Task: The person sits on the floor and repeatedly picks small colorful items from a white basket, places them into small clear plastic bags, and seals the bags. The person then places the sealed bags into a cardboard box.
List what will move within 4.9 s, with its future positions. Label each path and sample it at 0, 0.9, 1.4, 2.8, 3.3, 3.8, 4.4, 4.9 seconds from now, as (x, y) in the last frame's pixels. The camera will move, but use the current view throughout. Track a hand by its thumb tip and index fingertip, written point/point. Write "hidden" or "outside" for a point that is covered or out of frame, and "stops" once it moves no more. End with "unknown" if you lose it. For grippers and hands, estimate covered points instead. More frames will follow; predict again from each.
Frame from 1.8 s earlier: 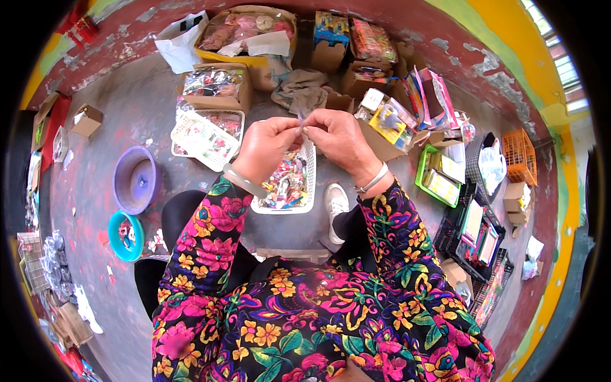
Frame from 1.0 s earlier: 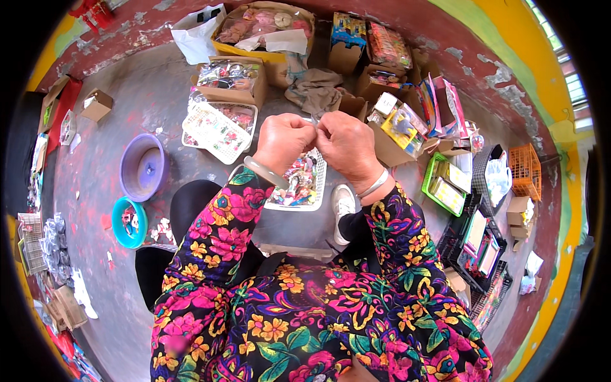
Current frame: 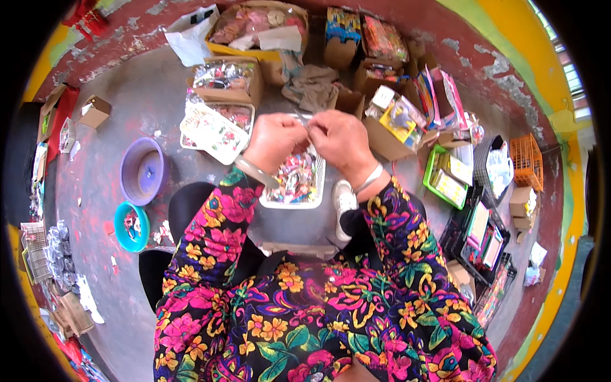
small clear zip bag: (305, 121) (312, 137) (307, 133) (243, 114) (247, 124) (253, 127) (253, 130) (269, 124)
left hand: (305, 130)/(305, 134) (305, 126)/(308, 130) (305, 129)/(305, 129) (223, 112)/(228, 110) (228, 124)/(233, 120) (235, 128)/(241, 122) (239, 130)/(245, 127) (247, 116)/(249, 118)
right hand: (315, 128)/(316, 128) (314, 137)/(320, 135) (312, 133)/(315, 129) (306, 139)/(307, 139) (297, 150)/(298, 148) (303, 146)/(304, 147) (299, 144)/(301, 146) (311, 91)/(306, 97)

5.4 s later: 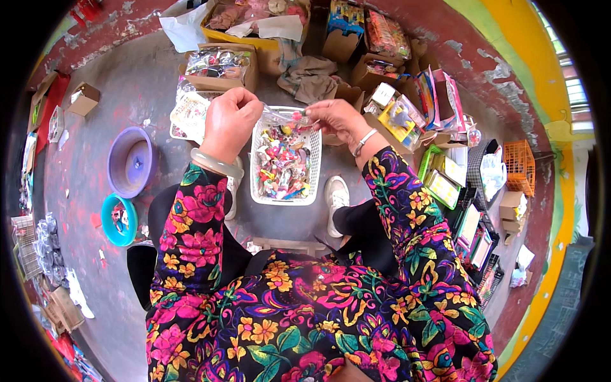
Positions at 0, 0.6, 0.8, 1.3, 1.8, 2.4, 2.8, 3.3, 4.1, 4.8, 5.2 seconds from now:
small clear zip bag: (280, 117) (288, 116) (291, 116) (300, 123) (304, 125) (307, 131) (311, 137) (307, 141) (297, 105) (296, 117) (289, 98)
pink and green hair clip: (302, 118) (288, 112) (288, 110) (297, 115) (298, 112) (298, 117) (299, 123) (297, 114) (294, 101) hidden hidden
left hand: (254, 104)/(253, 106) (269, 110)/(271, 110) (273, 110)/(276, 109) (286, 119)/(292, 115) (288, 115)/(292, 114) (294, 115)/(298, 111) (292, 115)/(297, 114) (298, 121)/(302, 121) (294, 114)/(294, 104) (291, 110)/(295, 113) (283, 98)/(290, 96)
right hand: (308, 112)/(305, 114) (306, 105)/(303, 102) (305, 104)/(304, 101) (311, 107)/(309, 107) (312, 101)/(310, 104) (308, 115)/(306, 112) (311, 120)/(312, 121) (312, 129)/(308, 127) (316, 103)/(315, 106) (309, 110)/(308, 115) (306, 104)/(303, 104)

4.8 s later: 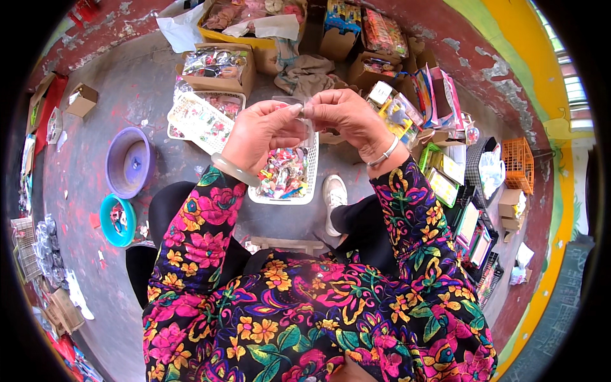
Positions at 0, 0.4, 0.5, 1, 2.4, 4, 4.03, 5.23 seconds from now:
small clear zip bag: (295, 115) (288, 95) (297, 100) (299, 117) (269, 71) (272, 81) (273, 81) (279, 82)
pink and green hair clip: hidden hidden hidden hidden (261, 84) (264, 99) (264, 99) (270, 99)
left hand: (290, 107)/(294, 110) (282, 96)/(289, 94) (286, 97)/(288, 91) (299, 117)/(299, 116) (240, 70)/(247, 67) (256, 78)/(261, 75) (254, 79)/(260, 76) (261, 78)/(267, 78)
right hand: (308, 108)/(307, 112) (305, 102)/(302, 102) (308, 105)/(308, 105) (309, 124)/(312, 119) (280, 175)/(276, 169) (288, 161)/(282, 157) (289, 158)/(283, 153) (282, 163)/(285, 165)

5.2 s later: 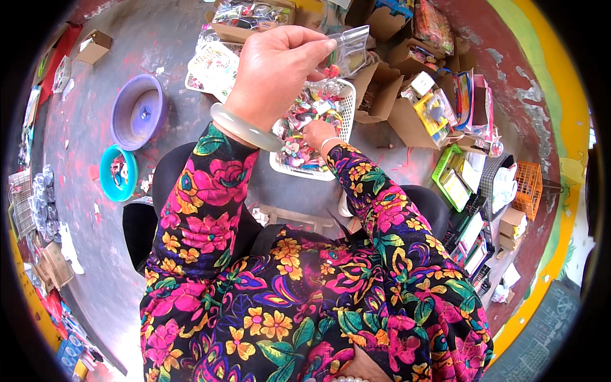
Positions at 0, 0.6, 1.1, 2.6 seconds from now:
small clear zip bag: (347, 52) (339, 47) (339, 49) (351, 70)
small pale pink hair clip: hidden (309, 109) (400, 79) hidden
left hand: (328, 42)/(331, 44) (312, 41)/(318, 44) (314, 51)/(318, 50) (328, 66)/(324, 58)
right hand: (306, 133)/(309, 135) (307, 118)/(305, 118) (406, 81)/(400, 70) (377, 90)/(372, 89)

